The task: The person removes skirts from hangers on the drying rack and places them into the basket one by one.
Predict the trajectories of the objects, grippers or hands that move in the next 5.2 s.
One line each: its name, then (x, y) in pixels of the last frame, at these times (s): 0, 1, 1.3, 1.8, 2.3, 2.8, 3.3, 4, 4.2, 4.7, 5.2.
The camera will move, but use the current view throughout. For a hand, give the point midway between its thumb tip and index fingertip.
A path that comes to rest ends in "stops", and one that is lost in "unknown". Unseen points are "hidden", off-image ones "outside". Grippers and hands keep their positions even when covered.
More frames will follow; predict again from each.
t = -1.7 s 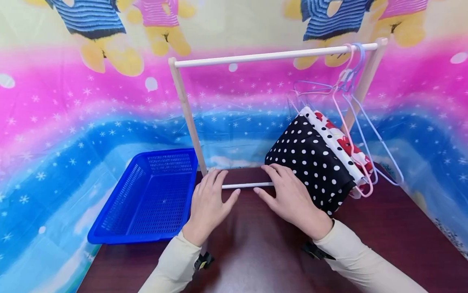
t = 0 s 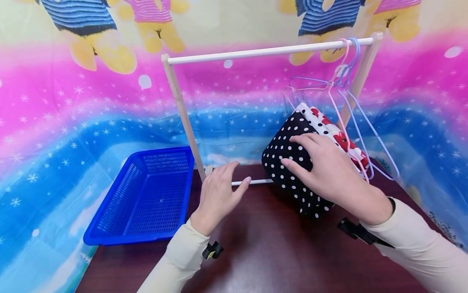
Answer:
black skirt with white polka dots: (292, 151) (292, 151) (292, 151) (292, 151) (292, 151) (302, 161) (299, 162) (298, 160) (298, 159) stops
pink wire hanger: (333, 100) (333, 100) (333, 100) (333, 100) (333, 100) (332, 100) (330, 100) (327, 98) (327, 98) (321, 96) (318, 94)
left hand: (247, 170) (264, 167) (266, 164) (270, 162) (274, 166) (277, 167) (283, 168) (285, 165) (286, 164) (282, 159) (272, 156)
right hand: (290, 151) (318, 124) (325, 116) (335, 107) (328, 115) (331, 117) (337, 117) (336, 116) (336, 115) (332, 115) (332, 113)

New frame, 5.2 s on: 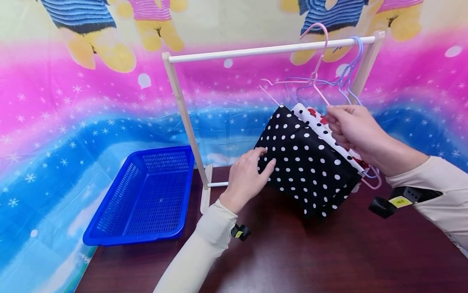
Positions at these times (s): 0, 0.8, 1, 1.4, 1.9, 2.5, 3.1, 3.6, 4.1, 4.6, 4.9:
black skirt with white polka dots: (306, 160) (302, 165) (303, 168) (299, 174) (295, 180) (293, 188) (291, 184) (296, 170) (297, 165) stops
pink wire hanger: (320, 94) (308, 96) (304, 99) (297, 105) (290, 112) (285, 122) (286, 116) (302, 102) (310, 95) (313, 93) (308, 96)
left hand: (273, 155) (261, 152) (259, 153) (250, 152) (242, 155) (237, 161) (236, 165) (239, 165) (239, 165) (242, 165) (245, 165)
right hand: (334, 113) (324, 119) (325, 122) (322, 127) (316, 134) (315, 140) (314, 136) (321, 121) (327, 114) (330, 111) (324, 114)

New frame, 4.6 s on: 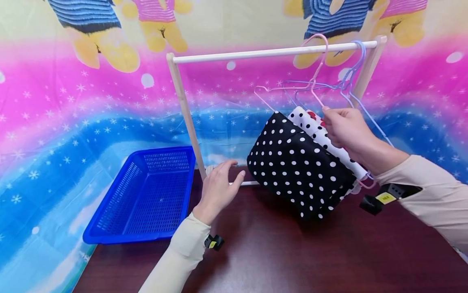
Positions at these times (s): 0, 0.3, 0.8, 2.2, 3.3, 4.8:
black skirt with white polka dots: (299, 165) (296, 167) (293, 167) (283, 168) (275, 167) (265, 175)
pink wire hanger: (316, 97) (312, 100) (306, 102) (293, 103) (286, 104) (284, 103)
left hand: (243, 167) (247, 166) (252, 168) (256, 188) (272, 187) (235, 174)
right hand: (333, 115) (326, 117) (320, 119) (305, 120) (297, 120) (299, 120)

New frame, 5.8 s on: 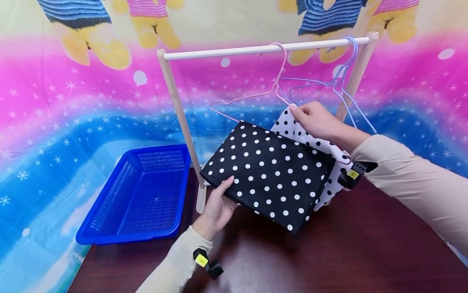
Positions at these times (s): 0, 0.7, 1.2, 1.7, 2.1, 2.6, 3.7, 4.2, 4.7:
black skirt with white polka dots: (267, 175) (270, 177) (268, 178) (267, 178) (264, 178) (260, 177) (253, 177) (250, 177) (249, 179)
pink wire hanger: (280, 98) (279, 98) (277, 97) (278, 96) (275, 96) (271, 96) stops
left hand: (237, 177) (244, 182) (245, 184) (243, 186) (241, 187) (237, 186) (228, 186) (224, 188) (223, 192)

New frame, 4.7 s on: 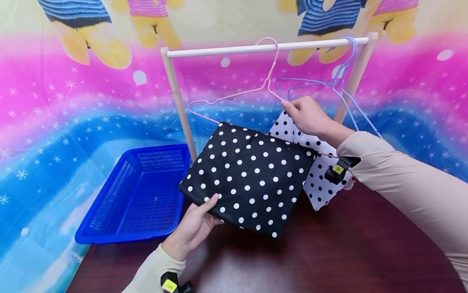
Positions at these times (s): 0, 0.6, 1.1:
black skirt with white polka dots: (248, 178) (240, 178) (233, 178)
left hand: (222, 192) (211, 193) (200, 191)

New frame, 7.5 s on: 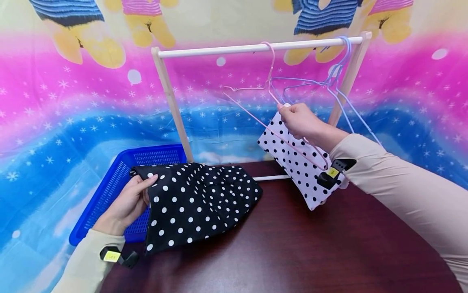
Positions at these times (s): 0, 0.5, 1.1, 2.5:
black skirt with white polka dots: (196, 201) (193, 197) (191, 194) (183, 188)
pink wire hanger: (273, 98) (272, 99) (270, 100) (264, 103)
left hand: (161, 176) (162, 171) (162, 165) (161, 152)
right hand: (286, 113) (284, 113) (280, 115) (271, 118)

